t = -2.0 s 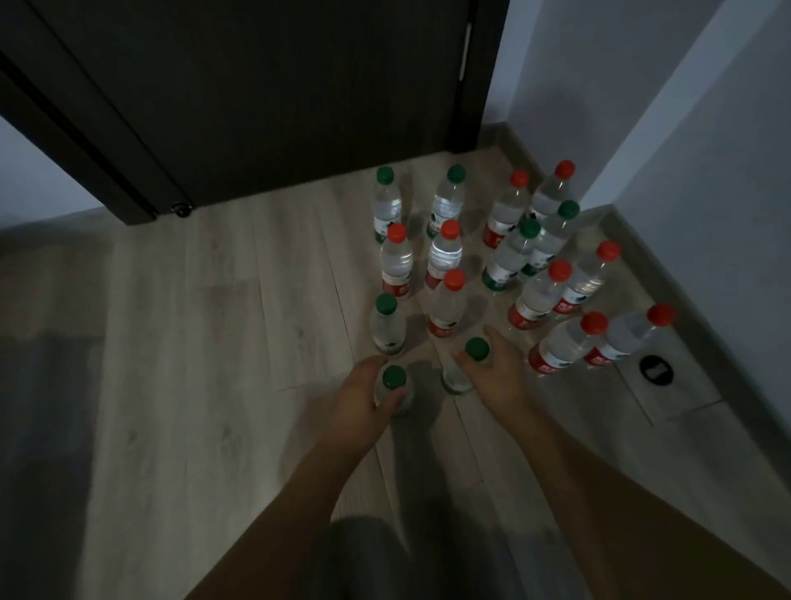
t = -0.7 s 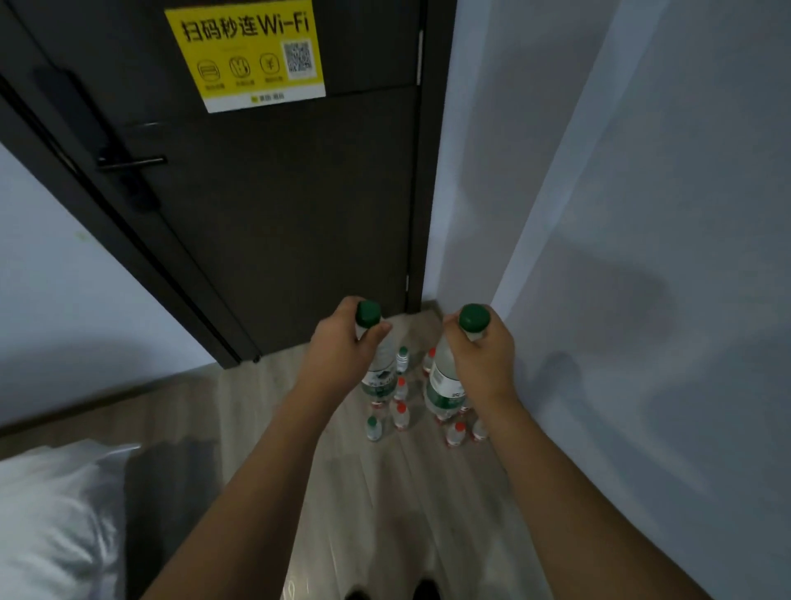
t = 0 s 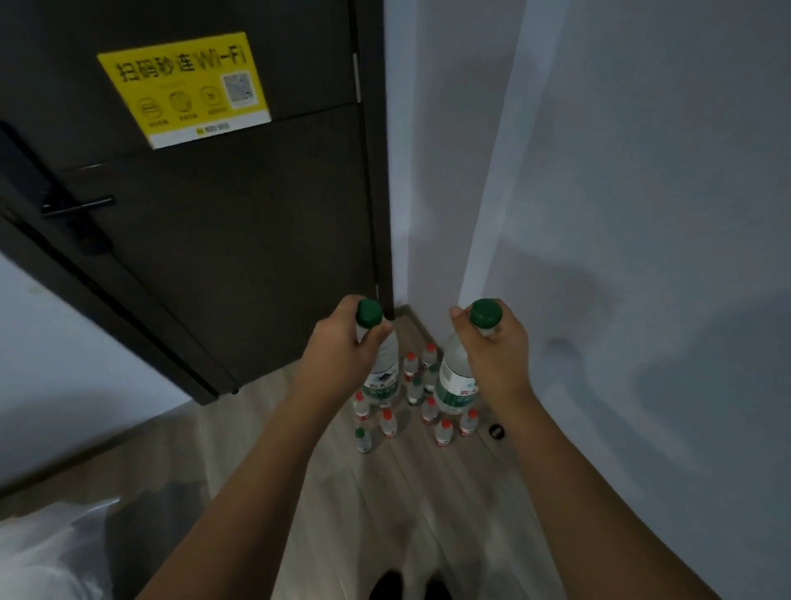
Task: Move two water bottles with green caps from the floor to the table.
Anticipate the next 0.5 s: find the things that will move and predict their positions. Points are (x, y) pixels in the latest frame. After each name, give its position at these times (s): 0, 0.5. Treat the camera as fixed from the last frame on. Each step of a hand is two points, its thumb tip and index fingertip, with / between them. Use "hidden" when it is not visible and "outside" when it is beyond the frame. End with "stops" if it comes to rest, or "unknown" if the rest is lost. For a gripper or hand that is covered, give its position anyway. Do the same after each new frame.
green-capped water bottle: (379, 356) (513, 346)
green-capped water bottle: (462, 360) (601, 398)
left hand: (386, 320)/(372, 308) (537, 318)/(528, 306)
right hand: (454, 308)/(465, 319) (619, 343)/(623, 357)

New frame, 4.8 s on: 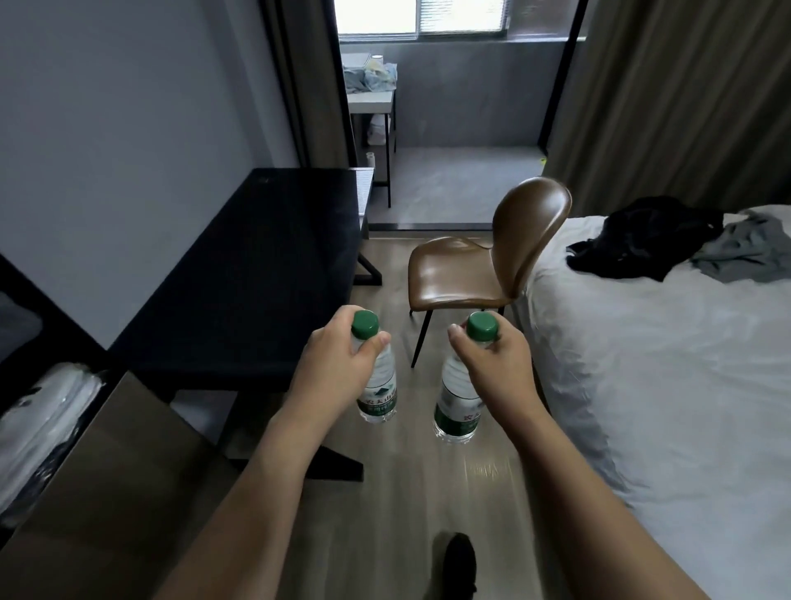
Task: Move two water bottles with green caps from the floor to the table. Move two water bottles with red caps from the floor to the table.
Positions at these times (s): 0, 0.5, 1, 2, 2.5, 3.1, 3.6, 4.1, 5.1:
green-capped water bottle: (374, 369) (396, 229) (378, 172) (299, 150) (223, 200) (167, 264) (161, 281) stops
green-capped water bottle: (462, 380) (454, 246) (421, 189) (327, 159) (243, 194) (184, 250) (191, 272) stops
left hand: (385, 332)/(372, 324) (403, 198)/(395, 195) (383, 147)/(377, 145) (297, 127)/(290, 128) (213, 171)/(207, 172) (152, 240)/(142, 242) (149, 260)/(139, 260) (151, 246)/(118, 259) (243, 357)/(216, 392)
right hand: (453, 326)/(466, 342) (447, 192)/(454, 200) (411, 143)/(416, 149) (311, 122)/(316, 123) (218, 156)/(225, 155) (155, 222)/(162, 219) (165, 247)/(168, 248) (167, 228)/(153, 221) (215, 307)/(176, 318)

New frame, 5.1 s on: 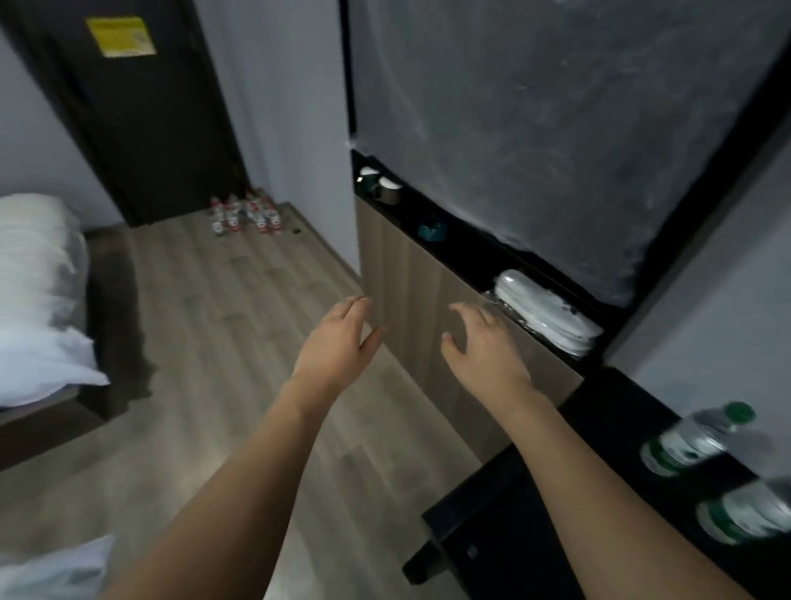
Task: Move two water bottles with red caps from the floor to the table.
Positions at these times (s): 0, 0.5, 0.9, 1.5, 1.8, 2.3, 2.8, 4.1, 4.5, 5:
left hand: (380, 327)/(366, 298) (169, 328)/(154, 305) (109, 305)/(95, 284) (132, 210)/(119, 196) (127, 190)/(115, 178) (96, 143)/(86, 133) (112, 119)/(105, 111) (153, 81)/(150, 77) (165, 77)/(163, 74) (226, 146)/(228, 144)
right hand: (446, 333)/(452, 303) (242, 322)/(244, 295) (188, 298)/(189, 269) (198, 205)/(200, 189) (187, 188)/(188, 174) (147, 145)/(150, 133) (155, 122)/(158, 113) (182, 88)/(186, 84) (190, 83)/(193, 80) (242, 146)/(244, 148)

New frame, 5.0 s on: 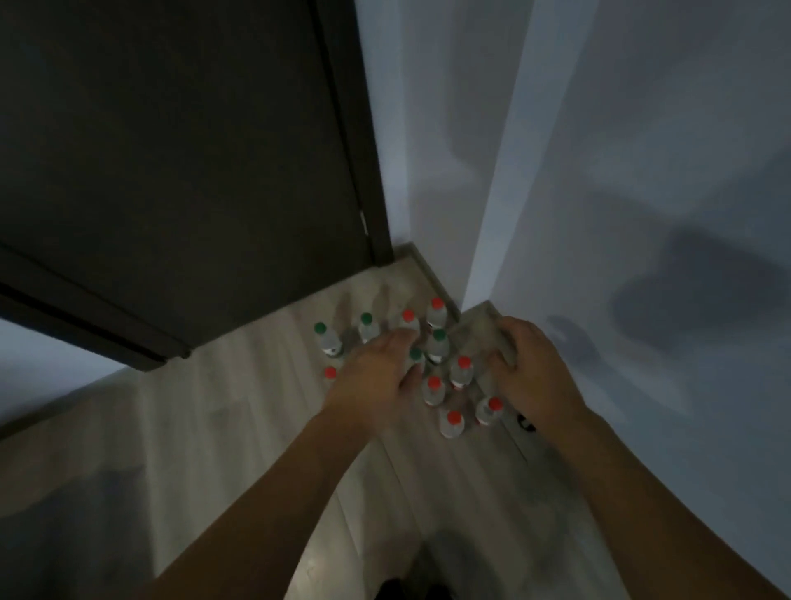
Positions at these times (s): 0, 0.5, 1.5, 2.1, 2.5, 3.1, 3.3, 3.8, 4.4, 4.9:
red-capped water bottle: (452, 423) (455, 424) (442, 327) (53, 39) (138, 47) hidden hidden hidden hidden hidden
red-capped water bottle: (489, 411) (486, 411) (529, 323) hidden hidden hidden hidden hidden hidden hidden
left hand: (419, 364)/(419, 333) (464, 426)/(463, 408) (455, 296)/(437, 284) unknown
right hand: (491, 349)/(490, 341) (480, 404)/(489, 387) (528, 262)/(548, 261) unknown

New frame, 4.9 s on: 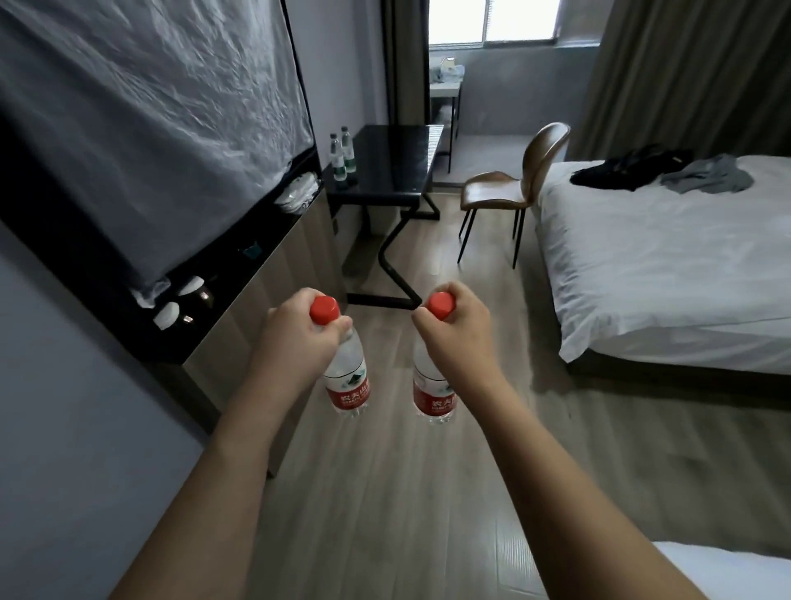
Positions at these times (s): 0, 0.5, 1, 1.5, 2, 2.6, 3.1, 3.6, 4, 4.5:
red-capped water bottle: (344, 359) (384, 299) (402, 226) (410, 188) (398, 155) (413, 134) (437, 116) (432, 110) (416, 106) (382, 123)
red-capped water bottle: (435, 361) (456, 298) (459, 220) (452, 180) (432, 147) (442, 131) (461, 109) (450, 104) (432, 98) (396, 110)
left hand: (347, 316)/(332, 312) (391, 260)/(380, 257) (410, 193)/(401, 190) (416, 157)/(409, 156) (403, 130)/(397, 128) (418, 112)/(414, 110) (441, 96)/(438, 95) (434, 92)/(432, 92) (418, 90)/(416, 88) (383, 107)/(379, 105)
right hand: (416, 310)/(425, 310) (446, 255)/(454, 255) (451, 187)/(456, 186) (447, 153)/(452, 151) (426, 123)/(430, 121) (440, 111)/(443, 110) (459, 94)/(461, 91) (446, 91)/(448, 90) (427, 87)/(427, 85) (389, 104)/(389, 102)

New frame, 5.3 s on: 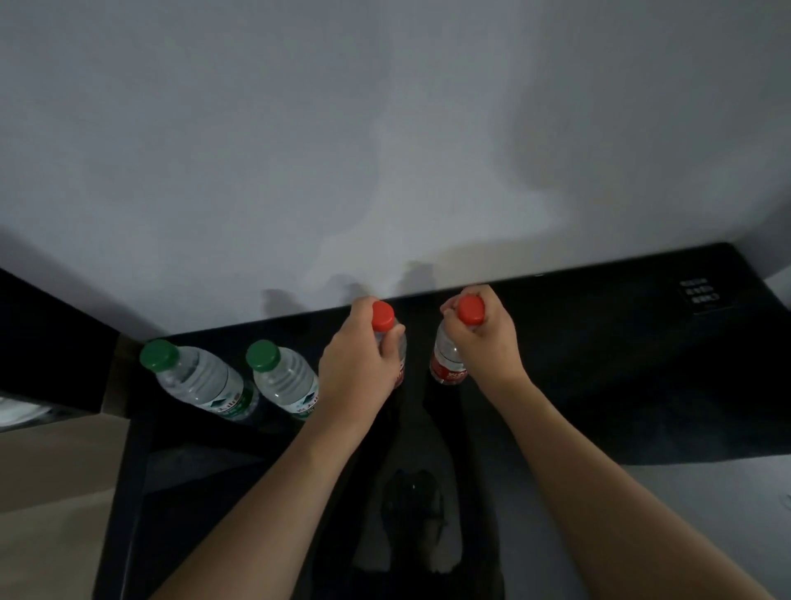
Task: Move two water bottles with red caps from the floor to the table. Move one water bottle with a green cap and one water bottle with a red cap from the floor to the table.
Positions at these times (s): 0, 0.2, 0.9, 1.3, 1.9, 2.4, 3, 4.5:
left hand: (398, 323)/(382, 309) (399, 324)/(384, 306) (389, 339)/(363, 295) (241, 462)/(214, 399) outside unknown
right hand: (444, 315)/(447, 303) (441, 316)/(446, 303) (461, 302)/(485, 253) (374, 463)/(392, 358) outside unknown

